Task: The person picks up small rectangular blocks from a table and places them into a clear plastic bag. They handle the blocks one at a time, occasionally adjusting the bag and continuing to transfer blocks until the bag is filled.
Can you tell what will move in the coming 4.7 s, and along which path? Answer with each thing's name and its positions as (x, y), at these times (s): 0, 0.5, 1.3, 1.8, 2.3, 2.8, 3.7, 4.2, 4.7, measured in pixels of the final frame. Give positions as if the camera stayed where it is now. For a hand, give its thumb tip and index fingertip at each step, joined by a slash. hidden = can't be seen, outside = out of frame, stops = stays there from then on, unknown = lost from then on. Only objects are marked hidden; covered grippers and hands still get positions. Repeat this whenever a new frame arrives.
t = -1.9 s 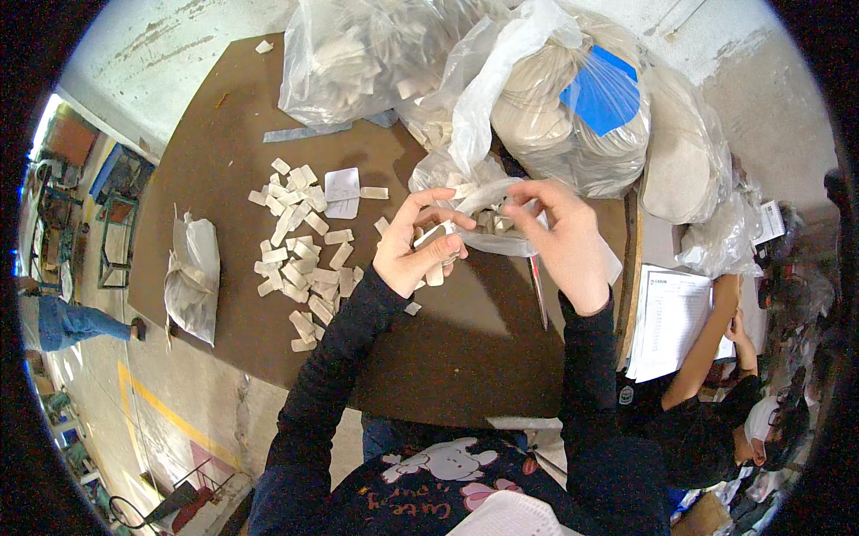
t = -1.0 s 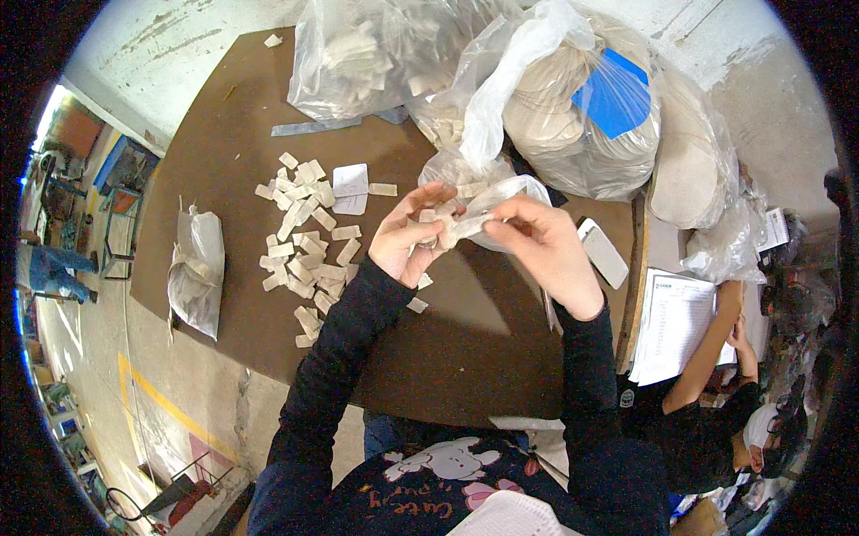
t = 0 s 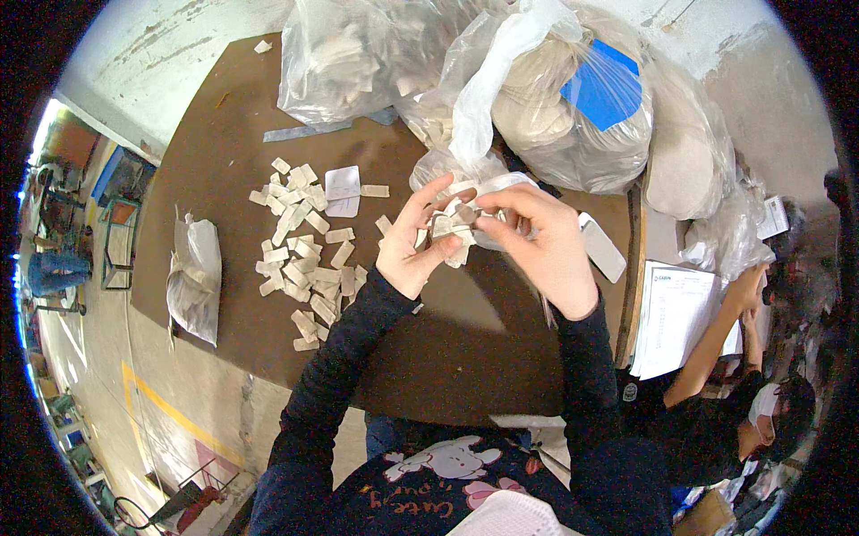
handful of small beige rectangular blocks: (451, 226) (456, 232) (446, 233) (443, 229) (450, 242) (446, 234) (437, 226) (436, 226) (418, 230)
left hand: (459, 240)/(447, 176) (463, 241)/(462, 206) (455, 228)/(455, 221) (443, 219)/(456, 207) (457, 243)/(463, 233) (451, 228)/(455, 214) (444, 228)/(442, 184) (437, 216)/(446, 182) (391, 194)/(430, 183)
right hand: (485, 224)/(485, 203) (494, 216)/(490, 205) (490, 216)/(493, 211) (516, 211)/(518, 199) (480, 218)/(480, 209) (513, 206)/(513, 194) (464, 234)/(472, 225) (461, 247)/(470, 238) (488, 233)/(489, 212)

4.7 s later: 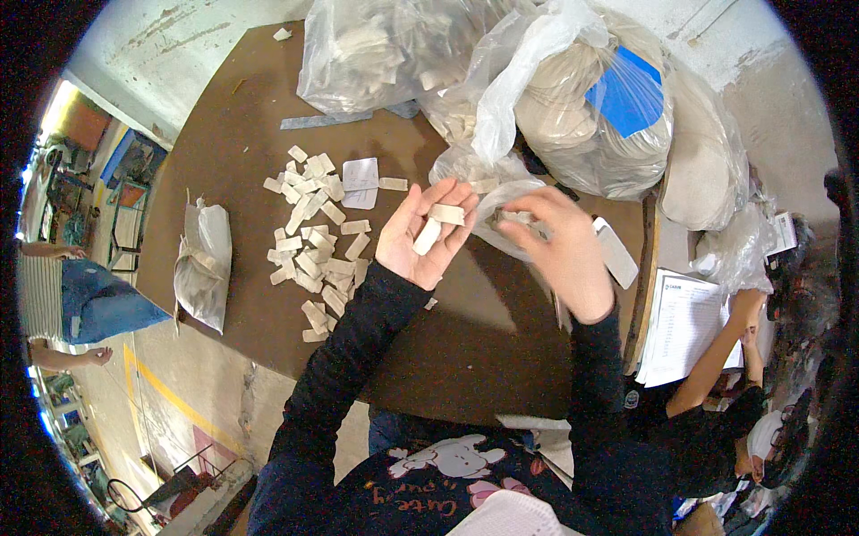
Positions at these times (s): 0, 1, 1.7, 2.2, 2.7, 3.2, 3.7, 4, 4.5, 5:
handful of small beige rectangular blocks: (305, 189) (305, 189) (318, 188) (358, 179) (445, 232) (436, 239) (446, 238) (441, 234) (477, 222) hidden
left hand: (412, 187)/(451, 178) (440, 196)/(456, 167) (334, 182)/(327, 169) (353, 171)/(352, 162) (445, 220)/(449, 217) (437, 221)/(445, 218) (454, 213)/(453, 206) (444, 202)/(449, 198) (476, 238)/(478, 216) (457, 222)/(459, 199)
right hand: (508, 232)/(510, 211) (501, 228)/(504, 211) (529, 219)/(534, 207) (502, 229)/(504, 207) (479, 221)/(470, 205) (538, 209)/(537, 185) (483, 230)/(487, 215) (482, 239)/(492, 233) (493, 237)/(503, 237) (547, 227)/(552, 209)

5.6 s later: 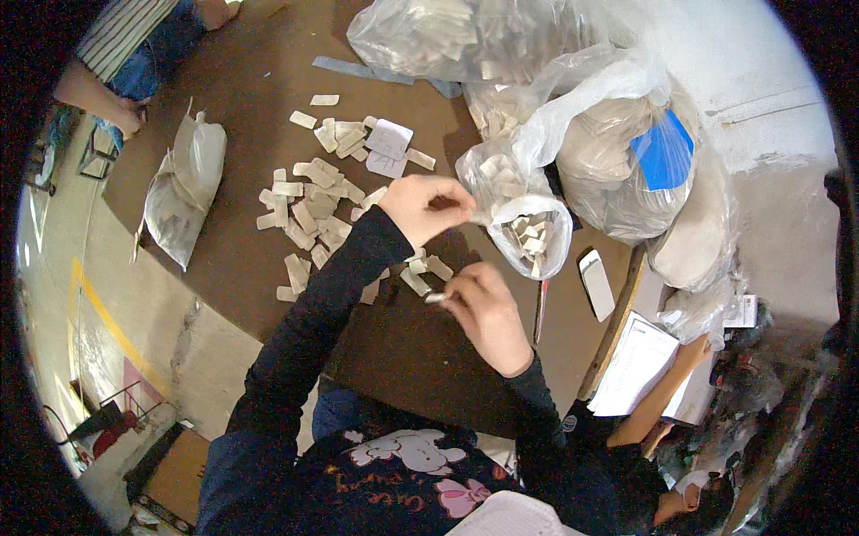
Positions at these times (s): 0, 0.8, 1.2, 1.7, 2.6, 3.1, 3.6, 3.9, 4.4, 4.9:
large handful of small beige rectangular blocks: (311, 204) (311, 204) (311, 204) (311, 204) (317, 203) (405, 226) (440, 241) (459, 244) (457, 245) (466, 269)
left hand: (465, 218)/(466, 210) (405, 259)/(418, 237) (406, 261)/(410, 249) (409, 265)/(414, 256) (354, 190)/(336, 138) (397, 228)/(410, 199) (464, 241)/(474, 224) (481, 225)/(486, 223) (474, 219)/(476, 220) (488, 262)/(501, 241)
right hand: (451, 303)/(459, 291) (440, 275)/(441, 256) (439, 271)/(442, 260) (498, 266)/(511, 239) (558, 240)/(565, 231) (536, 251)/(537, 240) (505, 230)/(507, 215) (529, 232)/(526, 216) (556, 232)/(554, 220) (538, 243)/(543, 224)

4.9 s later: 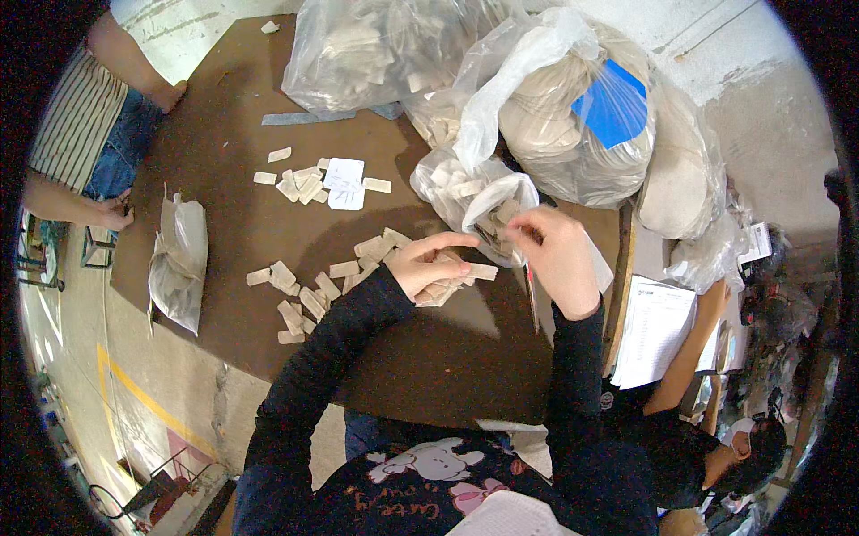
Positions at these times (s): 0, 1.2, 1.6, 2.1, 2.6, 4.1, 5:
large handful of small beige rectangular blocks: (444, 277) (423, 263) (401, 244) (401, 236) (417, 267) (420, 262) (423, 280)
left hand: (466, 265)/(477, 241) (442, 243)/(438, 232) (401, 207)/(416, 201) (394, 200)/(424, 184) (427, 225)/(450, 203) (432, 229)/(441, 237) (431, 234)/(444, 244)
right hand: (511, 235)/(512, 215) (467, 250)/(471, 238) (463, 249)/(465, 231) (519, 227)/(521, 215) (440, 259)/(440, 242) (468, 254)/(465, 242) (459, 272)/(456, 262)

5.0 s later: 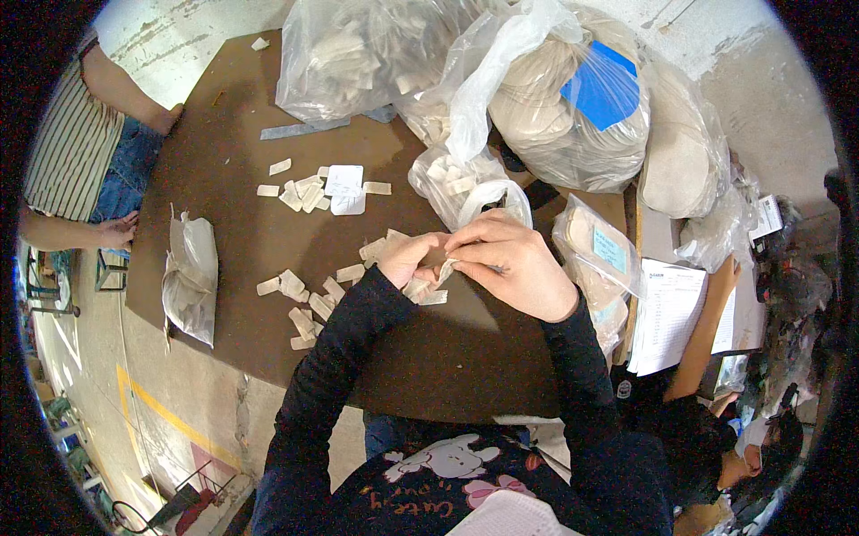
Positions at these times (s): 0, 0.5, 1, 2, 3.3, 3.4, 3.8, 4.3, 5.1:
large handful of small beige rectangular blocks: (429, 279) (404, 253) (396, 259) (439, 230) (412, 253) (424, 256) (437, 257) (440, 257) (410, 244)
clear packet of beige insoles with light blue label: (596, 272) (596, 272) (590, 273) (571, 288) (68, 187) (68, 187) hidden hidden hidden
left hand: (433, 233)/(447, 242) (413, 209)/(421, 216) (404, 210)/(413, 216) (436, 198)/(451, 207) (425, 208)/(437, 215) (431, 215)/(446, 218) (447, 243)/(462, 219) (449, 245)/(460, 241) (428, 227)/(431, 234)
right hand: (460, 268)/(456, 258) (510, 234)/(504, 215) (563, 340)/(588, 264) (645, 265)/(612, 241) (448, 219)/(442, 192) (465, 226)/(461, 208) (476, 245)/(474, 224) (477, 244)/(477, 230) (499, 247)/(493, 232)

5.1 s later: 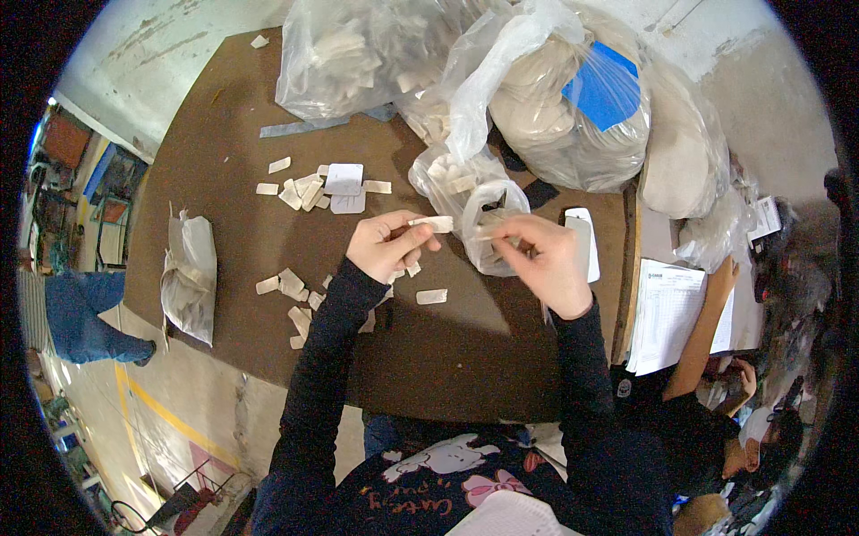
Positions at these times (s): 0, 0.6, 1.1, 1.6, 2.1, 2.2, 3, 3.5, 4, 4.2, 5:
large handful of small beige rectangular blocks: (411, 243) (415, 261) (425, 281) (440, 265) (446, 264) (449, 262) (444, 258) (439, 273) (426, 271) (430, 274) hidden
left hand: (428, 225)/(432, 232) (420, 213)/(440, 221) (419, 207)/(473, 220) (448, 231)/(472, 233) (450, 236)/(462, 238) (452, 236)/(463, 239) (442, 230)/(450, 235) (455, 251)/(466, 235) (412, 204)/(455, 207) (396, 199)/(453, 194) (393, 256)/(384, 232)
right hand: (500, 246)/(495, 231) (518, 225)/(514, 210) (448, 283)/(437, 258) (480, 247)/(478, 229) (480, 244)/(481, 235) (482, 244)/(484, 235) (489, 240)/(488, 235) (469, 265)/(466, 238) (506, 227)/(514, 210) (444, 276)/(444, 258) (439, 301)/(442, 292)

